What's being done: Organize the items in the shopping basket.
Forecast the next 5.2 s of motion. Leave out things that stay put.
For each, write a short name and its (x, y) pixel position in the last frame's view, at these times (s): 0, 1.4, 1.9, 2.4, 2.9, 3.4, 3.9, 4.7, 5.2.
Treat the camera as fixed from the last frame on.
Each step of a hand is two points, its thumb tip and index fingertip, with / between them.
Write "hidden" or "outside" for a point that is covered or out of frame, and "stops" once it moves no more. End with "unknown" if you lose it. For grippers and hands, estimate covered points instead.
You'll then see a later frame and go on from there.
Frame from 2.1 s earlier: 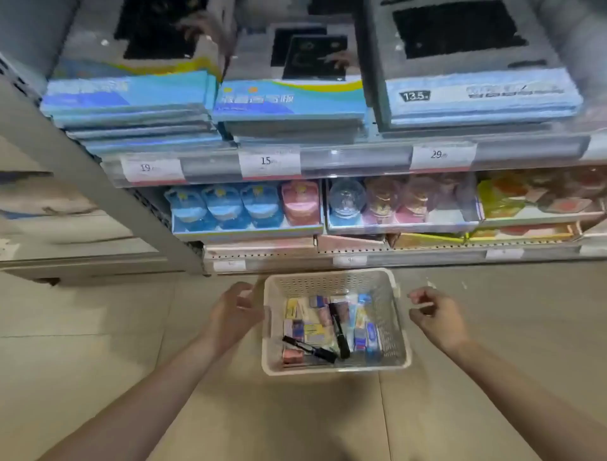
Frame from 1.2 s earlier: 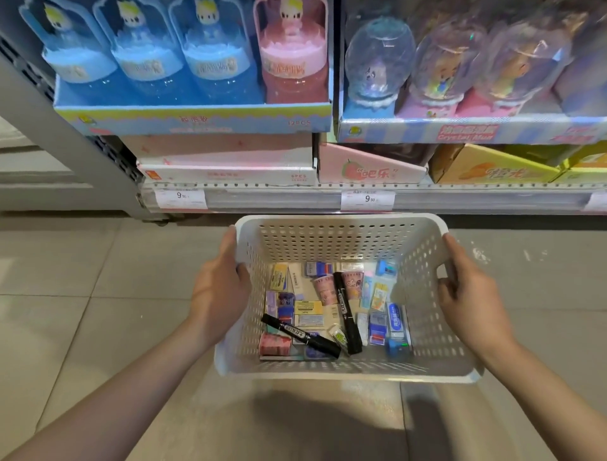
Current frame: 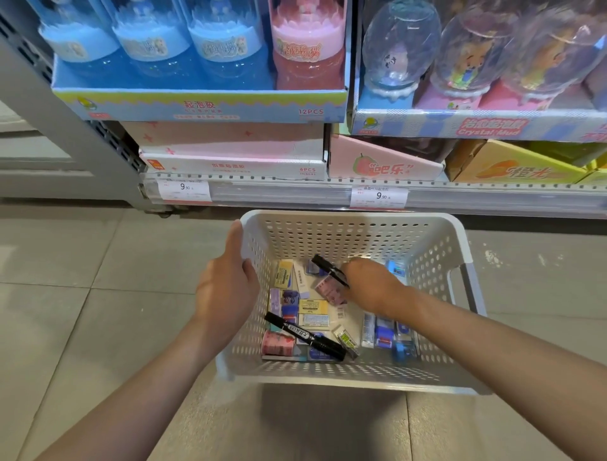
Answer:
black marker: (339, 276) (347, 287) (346, 269) (343, 268) (333, 271) (340, 270) (351, 281) stops
right hand: (340, 286)/(342, 275) (359, 289)/(353, 274) (344, 274)/(342, 262) (353, 264)/(351, 258) (362, 265)/(356, 268) (377, 270)/(374, 274) (377, 292)/(398, 264) (386, 306)/(381, 288) (335, 287)/(313, 264)

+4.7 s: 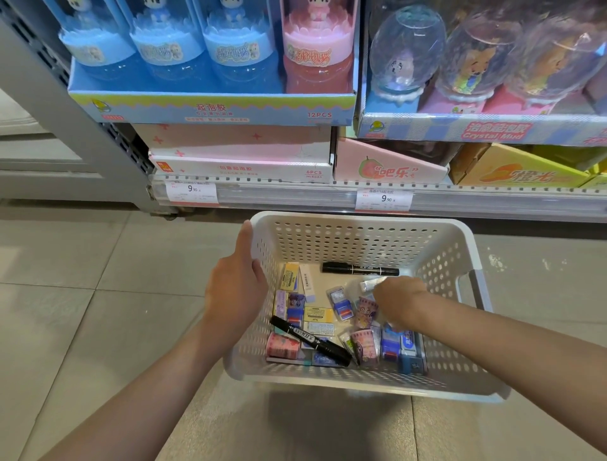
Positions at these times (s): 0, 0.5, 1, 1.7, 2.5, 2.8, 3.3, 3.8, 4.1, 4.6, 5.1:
black marker: (310, 340) (310, 340) (310, 340) (314, 302) (381, 278) (388, 299) (380, 299) (377, 299) (370, 288) (376, 283) (372, 283)
right hand: (391, 308)/(385, 290) (340, 289)/(317, 266) (312, 303)/(309, 293) (313, 296)/(321, 302) (364, 270)/(363, 266) (361, 289)/(360, 286) (359, 292)/(364, 295) (354, 291)/(357, 293) (355, 288)/(348, 266) (365, 283)/(346, 267) (359, 284)/(338, 263)

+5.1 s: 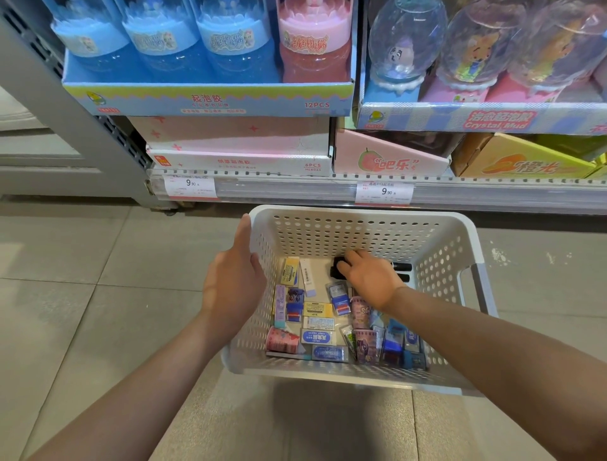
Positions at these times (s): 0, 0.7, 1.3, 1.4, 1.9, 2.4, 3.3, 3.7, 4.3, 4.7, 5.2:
small pink patterned cup: (360, 312) (359, 315) (331, 273) (329, 269) (323, 263) stops
white eraser with blue oval label: hidden hidden hidden hidden hidden hidden (293, 274) (293, 274) (293, 273) (292, 284) (297, 288)
right hand: (360, 279)/(338, 258) (338, 290)/(359, 281) (326, 282)/(322, 266) (328, 275)/(319, 258) (341, 294)/(329, 275) (303, 296)/(293, 276) (317, 306)/(281, 289) (342, 336)/(354, 318) (311, 318)/(290, 277) (306, 322)/(288, 279) (319, 320)/(301, 277)

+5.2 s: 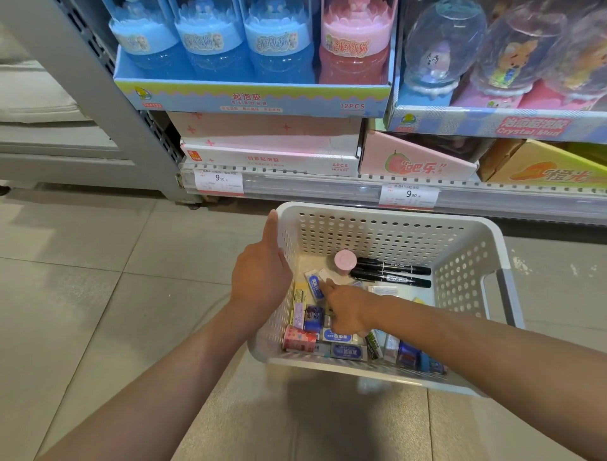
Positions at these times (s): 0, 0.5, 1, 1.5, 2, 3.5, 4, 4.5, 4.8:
small pink patterned cup: hidden hidden hidden hidden (315, 266) (324, 258) stops
small pink and red cup: (300, 340) (300, 340) (300, 340) (300, 340) (300, 340) (300, 340) (294, 337) (312, 264) (306, 258)
white eraser with blue oval label: (316, 286) (316, 291) (322, 295) (329, 299) (337, 304) stops
right hand: (337, 318)/(319, 276) (326, 309)/(301, 268) (330, 322)/(303, 282) (328, 315)/(314, 276) (318, 277)/(311, 261) (340, 282)/(329, 265) (292, 339)/(298, 332) (303, 275)/(307, 257) (311, 271)/(309, 253)

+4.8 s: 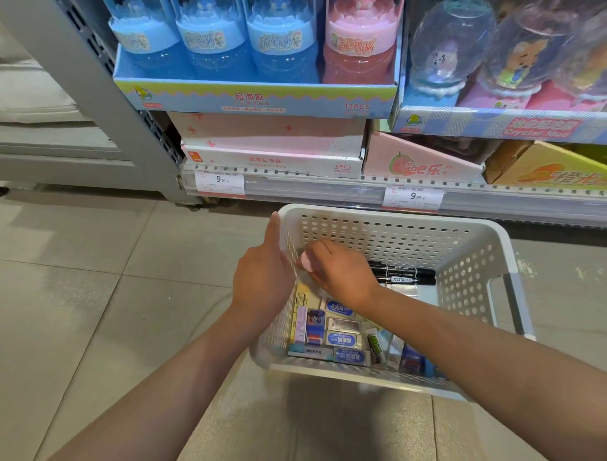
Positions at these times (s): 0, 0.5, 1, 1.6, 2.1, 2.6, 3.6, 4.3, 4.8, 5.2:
yellow-orange eraser: (303, 297) (303, 297) (303, 297) (303, 297) hidden hidden (320, 305) (309, 292) (309, 285) (310, 279)
right hand: (313, 274)/(311, 256) (317, 284)/(316, 272) (315, 276)/(317, 267) (316, 265)/(308, 257) (315, 306)/(303, 302) (313, 294)/(299, 291) (320, 305)/(314, 297) (319, 293)/(317, 287) (318, 286)/(322, 287) (323, 279)/(330, 277)

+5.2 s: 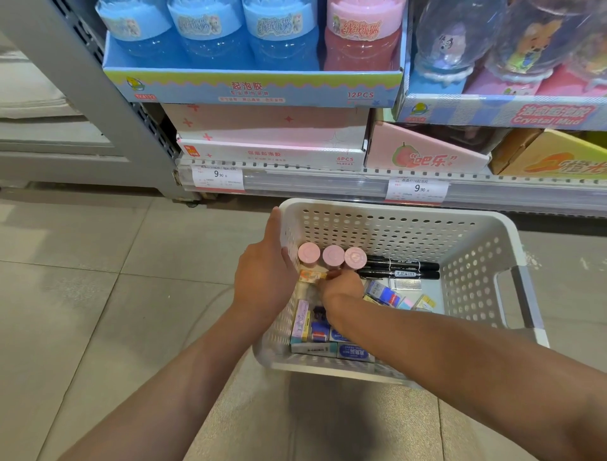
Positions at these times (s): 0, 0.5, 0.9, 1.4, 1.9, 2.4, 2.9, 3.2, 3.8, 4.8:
yellow-orange eraser: hidden hidden hidden hidden (332, 316) (324, 286) (311, 324) (335, 336) (309, 290) (308, 285)
right hand: (325, 274)/(332, 272) (330, 285)/(322, 279) (309, 315)/(307, 308) (304, 325)/(307, 323) (313, 301)/(323, 303) (316, 288)/(316, 284) (314, 318)/(308, 302) (331, 339)/(331, 327) (324, 293)/(313, 279) (327, 284)/(327, 287)

